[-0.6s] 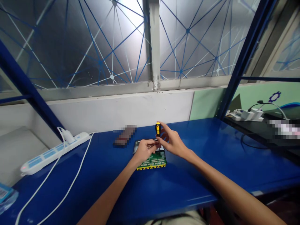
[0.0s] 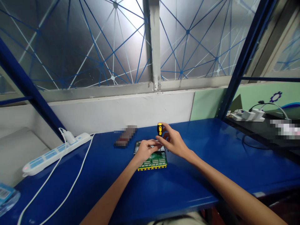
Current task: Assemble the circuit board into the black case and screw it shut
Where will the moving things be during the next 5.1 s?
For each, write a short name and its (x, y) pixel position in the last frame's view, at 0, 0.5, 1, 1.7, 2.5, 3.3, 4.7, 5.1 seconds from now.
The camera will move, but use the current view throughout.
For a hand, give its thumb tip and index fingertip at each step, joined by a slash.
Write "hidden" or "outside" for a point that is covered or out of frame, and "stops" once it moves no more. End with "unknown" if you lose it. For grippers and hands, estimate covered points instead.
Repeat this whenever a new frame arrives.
left hand: (163, 147)/(163, 147) (163, 148)/(163, 147) (163, 149)/(161, 150) (163, 150)/(163, 148) (164, 149)/(163, 149) (165, 149)/(163, 149) (162, 147)/(162, 150) (160, 147)/(161, 152)
right hand: (159, 138)/(159, 125) (157, 139)/(159, 136) (157, 140)/(160, 137) (157, 140)/(160, 137) (156, 142)/(156, 133) (156, 142)/(157, 134) (156, 140)/(158, 137) (157, 141)/(159, 138)

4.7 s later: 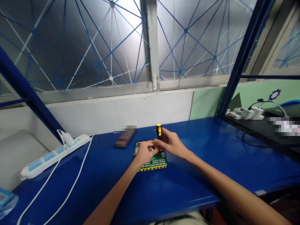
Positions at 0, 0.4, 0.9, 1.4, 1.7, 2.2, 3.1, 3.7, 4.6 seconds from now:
yellow and black screwdriver: (159, 134) (159, 134) (159, 134) (159, 134) (160, 134) (164, 130) (181, 116) (161, 133) (154, 140)
left hand: (162, 148)/(162, 151) (160, 147)/(161, 153) (159, 148)/(162, 152) (160, 149)/(161, 152) (162, 149)/(162, 151) (161, 151)/(162, 150) (175, 147)/(175, 144) (157, 175)/(159, 151) (160, 170)/(159, 151)
right hand: (156, 141)/(157, 137) (157, 141)/(159, 138) (157, 141)/(158, 138) (157, 140)/(158, 137) (157, 139)/(156, 133) (159, 133)/(160, 128) (177, 118)/(178, 115) (156, 137)/(161, 136) (150, 146)/(157, 145)

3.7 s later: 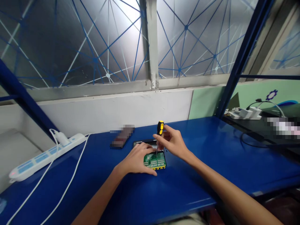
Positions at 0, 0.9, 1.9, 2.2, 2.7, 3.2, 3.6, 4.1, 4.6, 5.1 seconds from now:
yellow and black screwdriver: (159, 133) (153, 140) (153, 139) (153, 139) (151, 141) (152, 142) (150, 141) (150, 141) (149, 142) (151, 140)
left hand: (155, 177)/(157, 151) (158, 171)/(157, 151) (153, 158)/(154, 158) (153, 158)/(154, 159) (152, 158)/(154, 159) (153, 158)/(154, 160) (153, 158)/(153, 159) (153, 160)/(153, 158) (152, 159)/(153, 160) (152, 156)/(152, 159)
right hand: (154, 137)/(160, 137) (148, 146)/(155, 146) (149, 146)/(156, 146) (148, 147)/(156, 147) (147, 150)/(153, 149) (148, 151)/(151, 151) (146, 151)/(151, 150) (148, 148)/(153, 151) (147, 151)/(150, 147) (148, 148)/(152, 148)

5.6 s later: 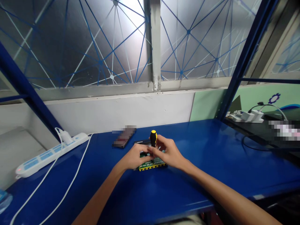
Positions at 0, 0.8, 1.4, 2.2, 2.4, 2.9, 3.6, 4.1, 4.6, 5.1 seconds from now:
yellow and black screwdriver: (153, 141) (153, 141) (153, 141) (154, 141) (154, 141) (153, 141) (154, 141) (154, 141) (154, 141) (159, 136)
right hand: (151, 149)/(155, 148) (151, 149)/(150, 142) (150, 149)/(151, 142) (151, 149)/(154, 147) (151, 149)/(154, 146) (150, 149)/(154, 147) (152, 148)/(152, 146) (151, 148)/(153, 146) (151, 148)/(155, 147) (154, 142)/(154, 136)

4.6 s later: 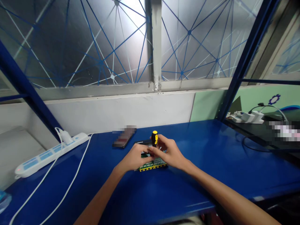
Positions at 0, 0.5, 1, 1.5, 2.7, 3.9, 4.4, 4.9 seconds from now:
yellow and black screwdriver: (155, 141) (159, 136) (178, 120) (180, 118) (140, 137) stops
left hand: (155, 157)/(157, 158) (154, 158)/(154, 159) (165, 154)/(162, 156) (171, 146)/(172, 148) (143, 153)/(141, 157) (142, 152)/(142, 156) (142, 154)/(143, 156) (144, 152)/(144, 155)
right hand: (152, 149)/(156, 148) (155, 142)/(155, 136) (174, 123)/(174, 118) (176, 121)/(177, 119) (138, 143)/(144, 144) (137, 145)/(142, 148) (139, 144)/(141, 148) (139, 143)/(143, 146)

